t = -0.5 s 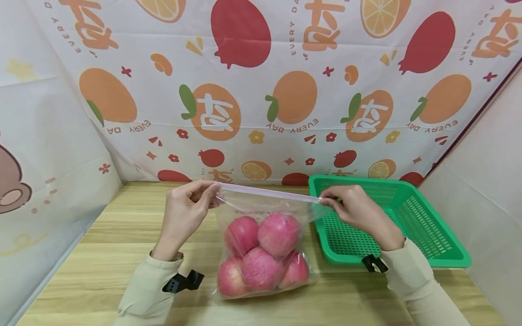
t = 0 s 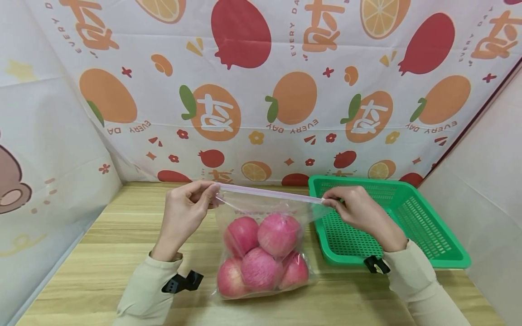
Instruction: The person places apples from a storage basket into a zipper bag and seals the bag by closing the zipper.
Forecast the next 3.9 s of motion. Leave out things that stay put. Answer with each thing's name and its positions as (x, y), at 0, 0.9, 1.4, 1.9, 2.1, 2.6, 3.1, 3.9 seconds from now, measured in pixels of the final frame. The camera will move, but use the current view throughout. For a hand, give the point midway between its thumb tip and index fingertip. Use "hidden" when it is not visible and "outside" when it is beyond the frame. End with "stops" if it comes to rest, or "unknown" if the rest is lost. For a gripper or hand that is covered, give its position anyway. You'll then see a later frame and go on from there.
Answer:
clear zipper bag of apples: (264, 244) (264, 243) (263, 239) (262, 237) (263, 235) (259, 231) (261, 228) (262, 227)
left hand: (206, 188) (206, 186) (212, 184) (208, 185) (210, 185) (235, 202) (246, 221) (245, 222)
right hand: (310, 204) (313, 202) (308, 206) (293, 215) (275, 228) (255, 235) (258, 231) (259, 227)

